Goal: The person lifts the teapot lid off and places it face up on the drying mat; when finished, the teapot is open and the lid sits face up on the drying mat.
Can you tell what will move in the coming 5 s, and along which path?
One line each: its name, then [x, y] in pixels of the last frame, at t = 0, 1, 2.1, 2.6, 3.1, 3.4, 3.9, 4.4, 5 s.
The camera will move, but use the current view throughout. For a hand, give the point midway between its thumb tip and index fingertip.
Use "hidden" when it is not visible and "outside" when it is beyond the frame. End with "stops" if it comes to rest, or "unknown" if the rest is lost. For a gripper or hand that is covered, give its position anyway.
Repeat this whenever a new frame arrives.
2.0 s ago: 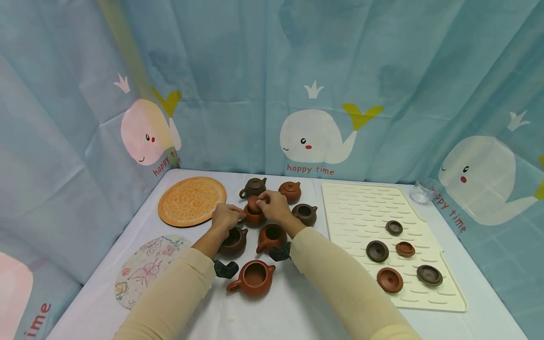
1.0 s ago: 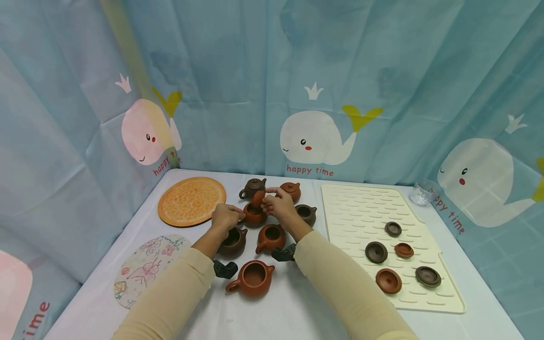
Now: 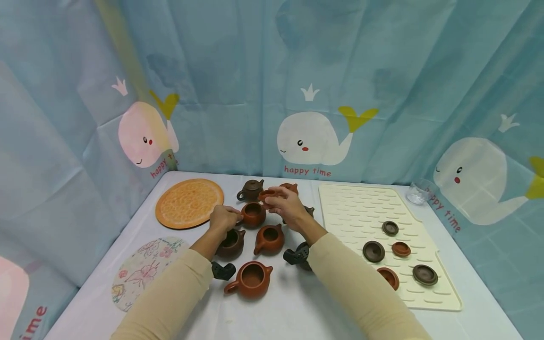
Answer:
red clay teapot lid: [267, 196] [292, 199] [329, 196] [346, 202] [355, 210] [357, 217] [358, 224] stops
right hand: [261, 194] [283, 200] [323, 197] [339, 202] [349, 210] [351, 216] [352, 225] [351, 227] [360, 214]

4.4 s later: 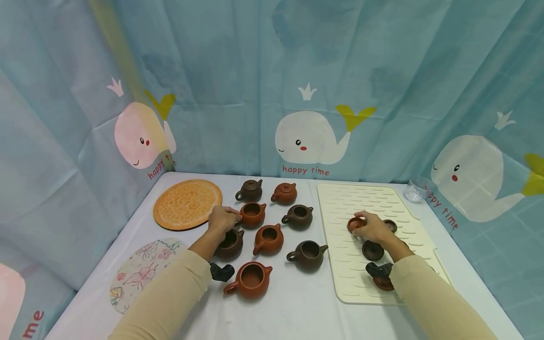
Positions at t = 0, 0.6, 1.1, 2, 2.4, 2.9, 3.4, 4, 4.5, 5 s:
left hand: [233, 217] [234, 210] [240, 191] [260, 186] [262, 185] [266, 188] [269, 193] stops
right hand: [350, 226] [359, 213] [352, 201] [308, 183] [297, 183] [286, 185] stops

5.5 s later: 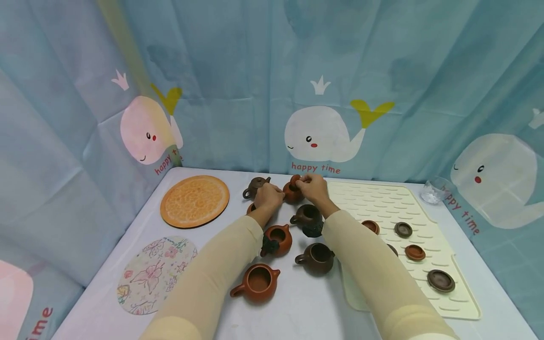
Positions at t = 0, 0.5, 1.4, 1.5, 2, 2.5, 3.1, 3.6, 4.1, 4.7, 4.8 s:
small red clay teapot lid: [295, 181] [299, 180] [318, 178] [321, 178] [337, 181] [357, 186] [382, 186] [397, 197] [398, 202] [393, 210] [394, 210]
right hand: [294, 182] [298, 176] [311, 177] [314, 178] [329, 182] [349, 186] [375, 186] [390, 194] [390, 201] [387, 211] [387, 211]

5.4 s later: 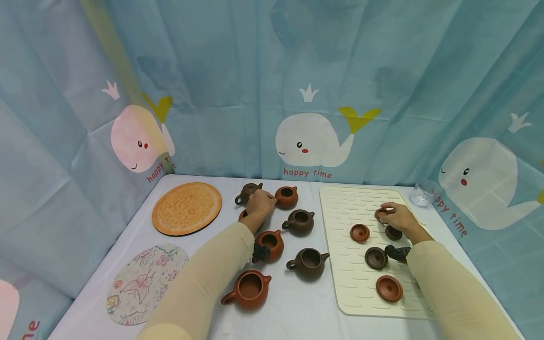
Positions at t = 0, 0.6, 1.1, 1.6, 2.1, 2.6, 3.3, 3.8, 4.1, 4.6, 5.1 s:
left hand: [269, 200] [267, 192] [259, 186] [241, 184] [230, 193] [231, 195] stops
right hand: [378, 213] [386, 210] [389, 206] [384, 202] [372, 195] [349, 185] [303, 183] [277, 183] [264, 186] [255, 189] [250, 190]

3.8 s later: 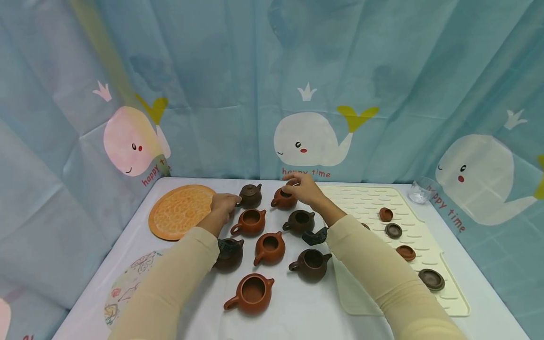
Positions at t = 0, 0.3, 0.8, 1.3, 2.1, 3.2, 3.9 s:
right hand: [277, 184] [264, 187] [255, 191] [249, 191] [244, 188] [245, 188] [249, 180]

